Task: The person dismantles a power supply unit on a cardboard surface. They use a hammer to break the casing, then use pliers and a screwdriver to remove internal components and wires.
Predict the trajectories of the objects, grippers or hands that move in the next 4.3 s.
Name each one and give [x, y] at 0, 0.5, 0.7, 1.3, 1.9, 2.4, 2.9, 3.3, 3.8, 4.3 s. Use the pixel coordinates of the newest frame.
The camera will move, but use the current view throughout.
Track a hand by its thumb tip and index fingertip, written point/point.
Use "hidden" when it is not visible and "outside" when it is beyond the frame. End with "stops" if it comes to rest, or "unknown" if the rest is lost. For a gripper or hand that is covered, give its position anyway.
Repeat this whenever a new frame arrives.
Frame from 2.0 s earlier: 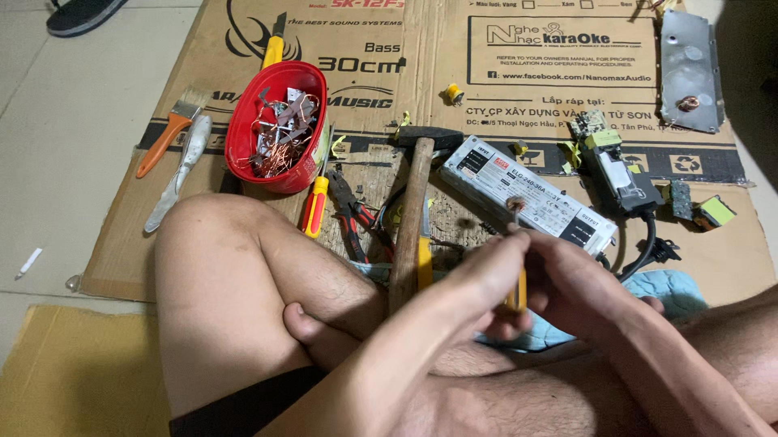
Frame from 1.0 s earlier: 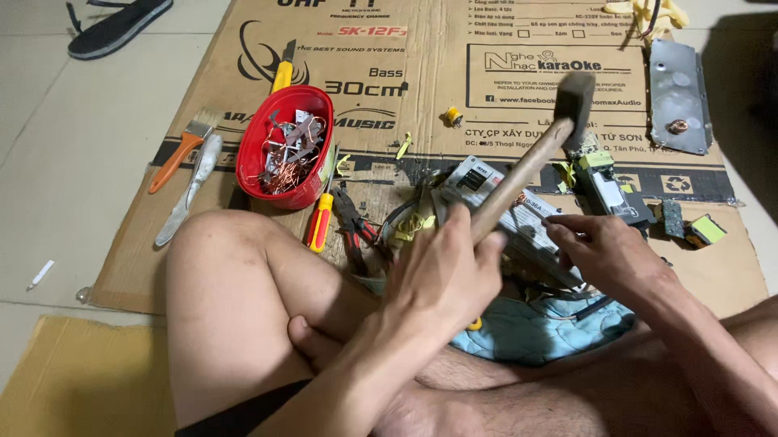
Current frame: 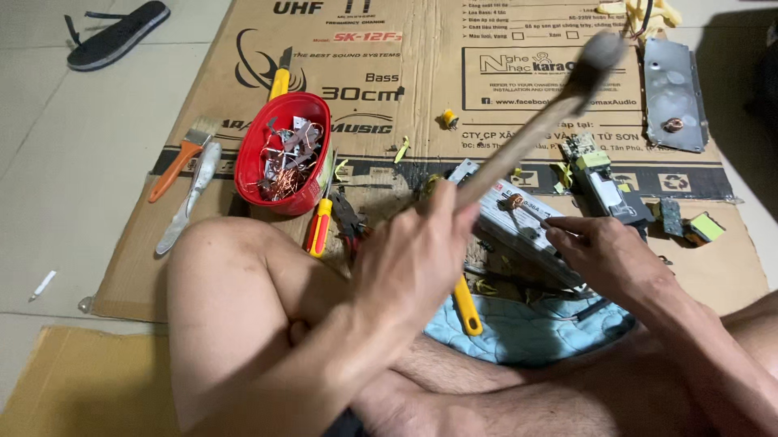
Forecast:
wooden-handled hammer: [517, 146] [531, 152] [508, 203] [499, 211] [498, 210] [504, 203] [508, 178] [477, 222] [392, 203] [398, 207]
amber-handled screwdriver: [547, 227] [546, 220] [559, 215] [560, 211] [559, 211] [558, 210] [562, 211] [559, 220] [574, 230] [471, 226]
left hand: [471, 208]/[454, 210] [479, 215]/[465, 223] [465, 250]/[445, 252] [464, 251]/[452, 255] [460, 252]/[443, 255] [463, 252]/[454, 250] [474, 237]/[453, 244] [457, 259]/[443, 261] [390, 202]/[401, 218] [485, 234]/[488, 250]
right hand: [553, 235]/[545, 230] [560, 230]/[551, 230] [568, 226]/[576, 218] [571, 214]/[575, 215] [573, 213]/[578, 214] [571, 212]/[573, 209] [570, 214]/[577, 211] [570, 224]/[575, 223] [574, 229]/[578, 220] [484, 272]/[493, 263]

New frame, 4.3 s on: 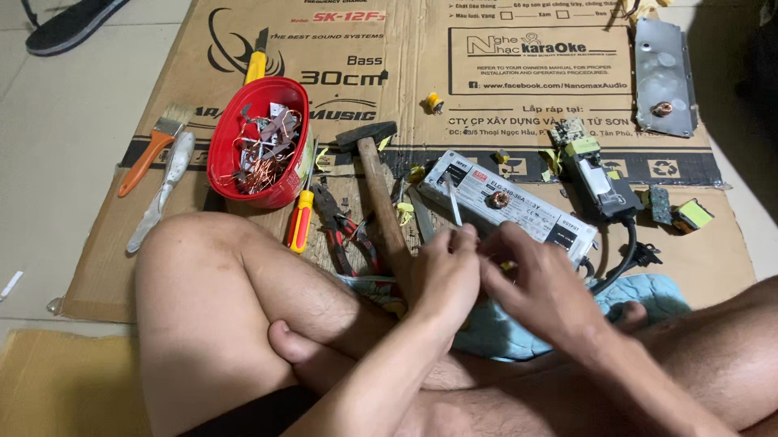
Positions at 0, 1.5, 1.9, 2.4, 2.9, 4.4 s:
amber-handled screwdriver: [457, 218] hidden [473, 211] [478, 213] [445, 206] [402, 150]
small copper wire coil: [498, 199] [498, 207] [493, 207] [497, 206] [499, 205] [471, 240]
left hand: [472, 228]/[475, 243] [475, 218]/[471, 211] [464, 206]/[462, 213] [464, 216]/[470, 225] [444, 205]/[441, 212] [469, 236]/[476, 238]
right hand: [470, 266]/[480, 256] [499, 222]/[504, 203] [500, 216]/[500, 201] [499, 217]/[502, 197] [499, 214]/[503, 198] [497, 232]/[501, 230]

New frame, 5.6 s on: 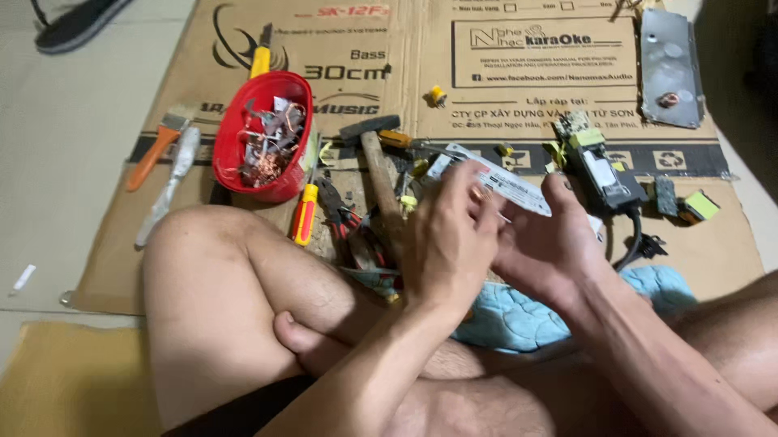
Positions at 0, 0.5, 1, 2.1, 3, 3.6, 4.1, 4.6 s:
wooden-handled hammer: [385, 194] [385, 194] [391, 199] [348, 154] stops
amber-handled screwdriver: [410, 142] [410, 142] [410, 142] [410, 142] [410, 142] [423, 123] hidden hidden
silver power supply unit: [513, 194] [513, 194] [513, 194] [492, 206] [586, 143] [596, 163] stops
opened black adapter with circuit board: [598, 166] [598, 166] [599, 161] [503, 181] [539, 144] [454, 219] [468, 229] [466, 228]
yellow-handled knife: [448, 259] [448, 259] [448, 259] hidden [399, 191] [372, 175] stops
left hand: [498, 200]/[484, 167] [332, 154]/[322, 140] [445, 258]/[394, 219] [418, 255]/[433, 230] [410, 234]/[401, 214] [421, 177]/[427, 142] [442, 221]/[436, 222] [428, 216]/[429, 229]
right hand: [554, 167]/[475, 180] [493, 222]/[479, 237] [597, 172]/[632, 163] [513, 220]/[545, 174] [536, 193]/[585, 160] [474, 258]/[497, 213] [468, 255]/[494, 214] [468, 255]/[491, 216]

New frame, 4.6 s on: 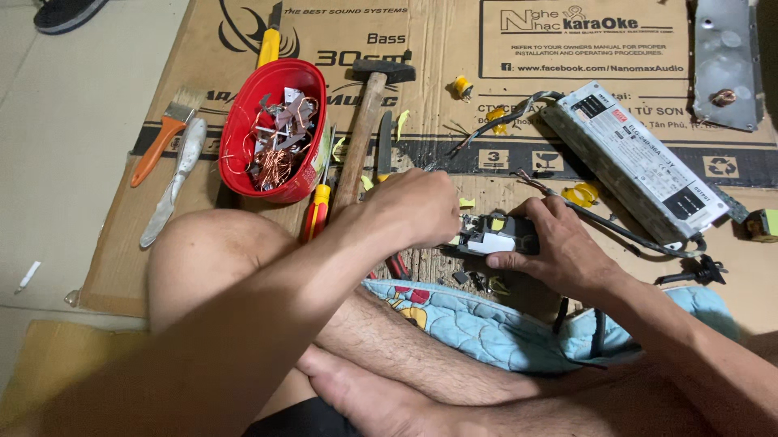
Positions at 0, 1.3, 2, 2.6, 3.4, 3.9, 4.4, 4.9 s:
left hand: [446, 225]/[446, 237] [463, 270]/[465, 262] [489, 274]/[462, 270] [458, 257]/[453, 264] [446, 232]/[457, 237] [452, 239]/[462, 247] [464, 222]/[452, 232] [485, 193]/[477, 207]

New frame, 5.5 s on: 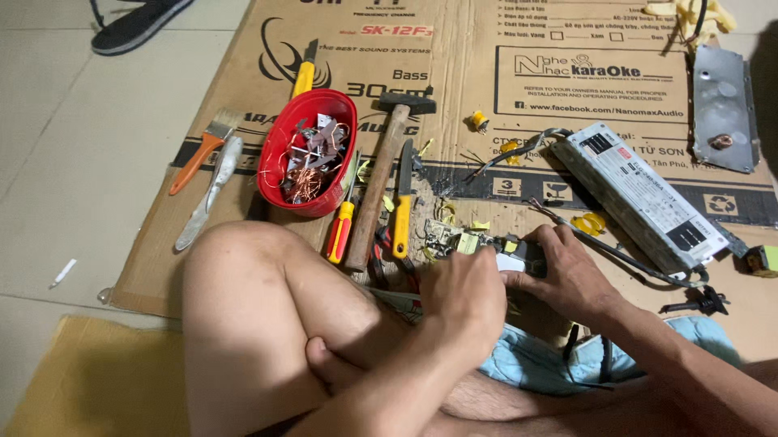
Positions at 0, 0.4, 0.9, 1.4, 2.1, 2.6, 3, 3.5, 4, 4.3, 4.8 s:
opened black adapter with circuit board: [489, 249] [499, 254] [500, 254] [502, 252] [509, 254] [486, 255] [492, 254] [505, 243] [500, 247] stops
left hand: [505, 288]/[489, 285] [474, 256]/[467, 260] [480, 256]/[483, 273] [484, 272]/[491, 275] [481, 249]/[483, 262] [489, 268]/[484, 270] [460, 267]/[463, 258] [470, 252]/[475, 247] [445, 239]/[446, 239] [445, 236]/[451, 238] [444, 248]/[454, 259]
right hand: [502, 279]/[529, 243] [496, 279]/[528, 242] [496, 277]/[528, 240] [505, 281]/[529, 244] [501, 277]/[529, 242] [499, 277]/[528, 241] [493, 280]/[527, 240] [510, 274]/[534, 229] [540, 262]/[506, 210] [537, 263]/[503, 214] [541, 269]/[506, 219]

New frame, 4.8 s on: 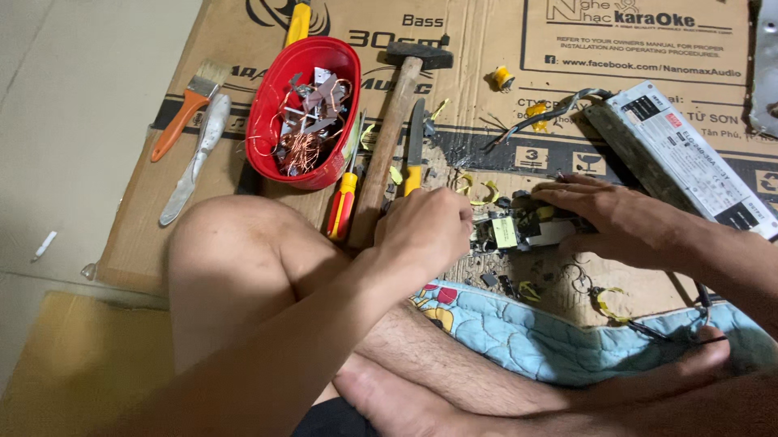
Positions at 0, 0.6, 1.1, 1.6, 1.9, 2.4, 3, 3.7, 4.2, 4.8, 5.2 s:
opened black adapter with circuit board: [520, 229] [534, 236] [531, 253] [541, 248] [531, 247] [530, 230] [526, 229] [538, 210] [524, 231] [503, 224] [500, 220]
left hand: [462, 228]/[472, 241] [486, 253]/[489, 259] [500, 285]/[496, 279] [524, 277]/[512, 276] [524, 272]/[498, 253] [491, 256]/[497, 252] [489, 259]/[502, 272] [508, 239]/[511, 238] [510, 262]/[510, 255] [512, 286]/[510, 284] [510, 284]/[501, 267]
right hand: [565, 250]/[529, 193] [533, 257]/[541, 214] [525, 271]/[549, 248] [535, 270]/[549, 245] [527, 269]/[546, 248] [557, 232]/[576, 198] [518, 251]/[548, 206] [559, 194]/[567, 215] [531, 233]/[566, 244] [518, 255]/[539, 253] [513, 262]/[535, 256]

